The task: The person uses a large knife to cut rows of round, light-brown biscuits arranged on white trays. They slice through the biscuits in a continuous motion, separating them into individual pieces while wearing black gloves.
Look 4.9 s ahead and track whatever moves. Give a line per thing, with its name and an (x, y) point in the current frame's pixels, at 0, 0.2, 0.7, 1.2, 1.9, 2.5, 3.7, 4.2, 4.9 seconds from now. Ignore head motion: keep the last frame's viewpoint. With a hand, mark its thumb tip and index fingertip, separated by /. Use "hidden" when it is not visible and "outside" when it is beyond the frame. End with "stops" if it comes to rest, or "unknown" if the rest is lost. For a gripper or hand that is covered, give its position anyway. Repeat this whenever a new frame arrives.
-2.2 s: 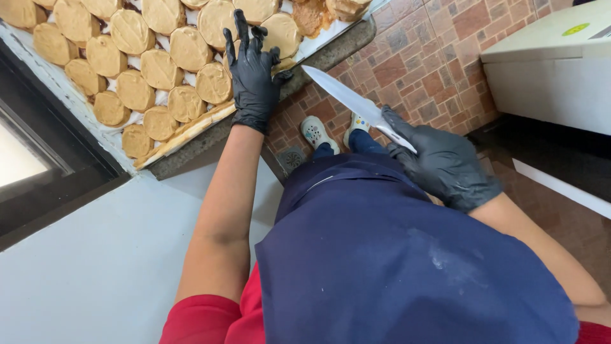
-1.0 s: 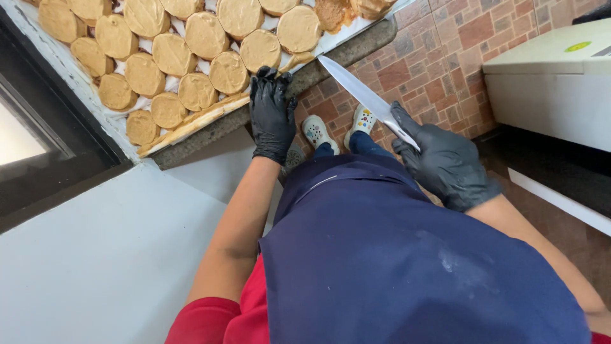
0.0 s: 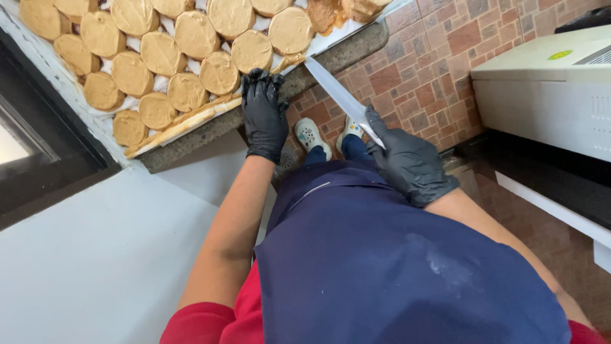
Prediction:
large kitchen knife: (344, 98) (347, 104) (349, 96) (354, 100) (342, 93) (335, 85) (323, 84) (328, 92) (323, 86)
left hand: (287, 90)/(275, 73) (287, 100)/(280, 80) (295, 99)/(279, 77) (291, 103)/(279, 76) (290, 102)/(279, 73) (290, 106)/(281, 76) (292, 107)/(278, 74) (317, 62)/(282, 14) (318, 46)/outside
right hand: (371, 145)/(368, 115) (379, 158)/(378, 124) (375, 149)/(375, 118) (381, 157)/(382, 126) (367, 139)/(366, 111) (354, 122)/(351, 97) (329, 118)/(340, 114) (333, 125)/(336, 120) (329, 126)/(335, 119)

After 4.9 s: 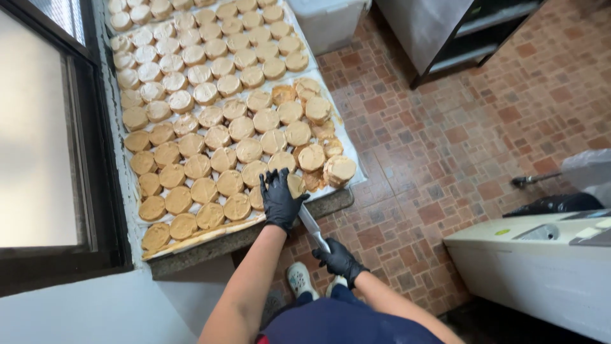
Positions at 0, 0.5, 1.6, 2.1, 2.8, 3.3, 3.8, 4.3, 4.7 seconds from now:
large kitchen knife: (310, 224) (311, 226) (311, 222) (310, 223) (311, 229) (306, 224) (304, 223) (301, 220) (298, 218)
round light-brown biscuit: (293, 185) (297, 185) (306, 181) stops
left hand: (308, 197)/(286, 169) (311, 190)/(291, 164) (287, 223)/(280, 202) (288, 225)/(282, 203) (288, 227)/(280, 212) stops
right hand: (312, 253)/(318, 250) (314, 256)/(316, 252) (321, 243)/(321, 253) (317, 246)/(317, 255) (313, 256)/(312, 267) (306, 245)/(304, 257) (303, 239)/(301, 251) (298, 234)/(296, 247) (295, 231)/(295, 243)

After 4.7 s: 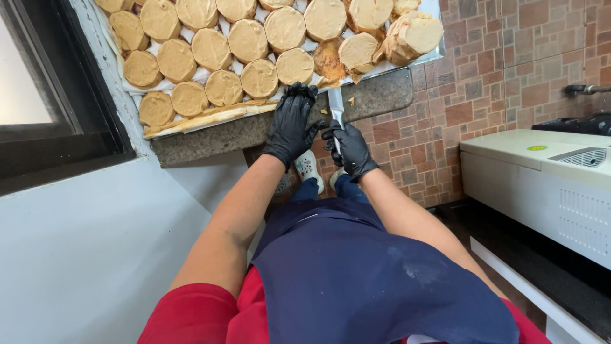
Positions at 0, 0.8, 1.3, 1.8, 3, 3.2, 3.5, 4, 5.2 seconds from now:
right hand: (331, 121)/(327, 135) (327, 122)/(323, 133) (339, 120)/(339, 135) (335, 120)/(341, 132) (340, 121)/(335, 136) stops

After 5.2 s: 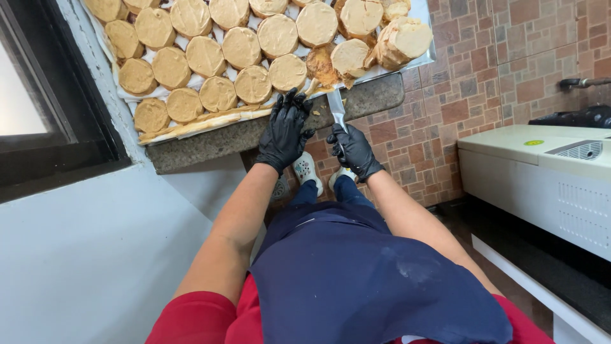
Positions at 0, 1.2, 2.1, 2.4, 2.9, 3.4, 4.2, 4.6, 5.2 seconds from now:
large kitchen knife: (336, 107) (341, 112) (316, 121) (316, 119) (311, 121) (305, 120) (302, 116) (317, 116) (314, 127)
white tray of biscuits: (260, 42) (260, 42) (260, 42) (260, 42) (244, 72) (245, 68) (240, 68) (249, 52) (236, 57)
left hand: (311, 130)/(311, 105) (316, 129)/(313, 103) (295, 132)/(287, 111) (294, 147)/(288, 127) (280, 133)/(274, 115) (278, 134)/(273, 114) (283, 131)/(274, 113) (273, 131)/(258, 117) (265, 138)/(255, 121)
right hand: (334, 125)/(331, 139) (341, 133)/(344, 146) (321, 145)/(322, 159) (323, 142)/(322, 159) (315, 144)/(314, 155) (308, 136)/(304, 152) (301, 129)/(298, 145) (323, 137)/(325, 150) (324, 154)/(325, 163)

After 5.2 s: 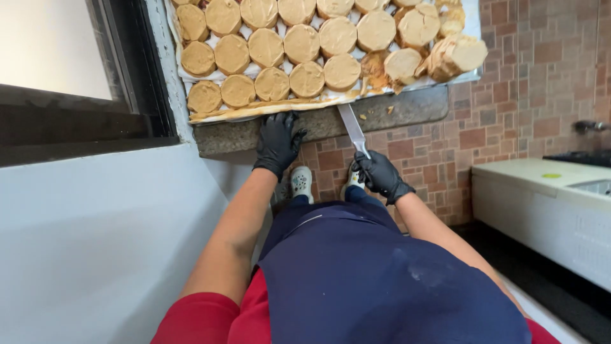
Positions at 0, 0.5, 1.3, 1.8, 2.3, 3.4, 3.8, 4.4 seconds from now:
large kitchen knife: (352, 128) (342, 135) (326, 138) (326, 143) (321, 128) (318, 121) (320, 116) (316, 114)
white tray of biscuits: (320, 42) (304, 58) (308, 59) stops
right hand: (359, 155)/(357, 165) (347, 168)/(343, 172) (326, 167)/(322, 177) (329, 176)/(326, 186) (317, 146)/(315, 160) (312, 134)/(313, 145) (318, 126)/(312, 136) (318, 119)/(307, 137)

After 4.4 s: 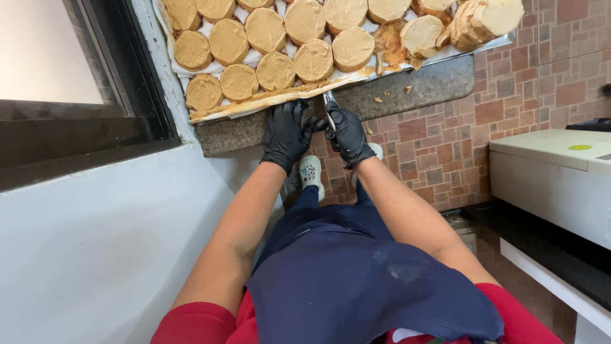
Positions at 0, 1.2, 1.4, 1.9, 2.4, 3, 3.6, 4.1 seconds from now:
large kitchen knife: (328, 100) (355, 139) (356, 145) (336, 150) (332, 146) (323, 143) (314, 137) (301, 130)
left hand: (311, 120)/(304, 105) (279, 127)/(267, 110) (282, 120)/(274, 108) (280, 115)/(273, 109) (276, 113)/(274, 107) (278, 116)/(277, 114) (274, 117)/(277, 111) (273, 115)/(274, 111)
right hand: (330, 106)/(320, 126) (376, 179)/(378, 196) (383, 191)/(383, 210) (364, 189)/(368, 211) (356, 184)/(357, 206) (346, 185)/(349, 200) (334, 181)/(335, 186) (310, 160)/(309, 175)

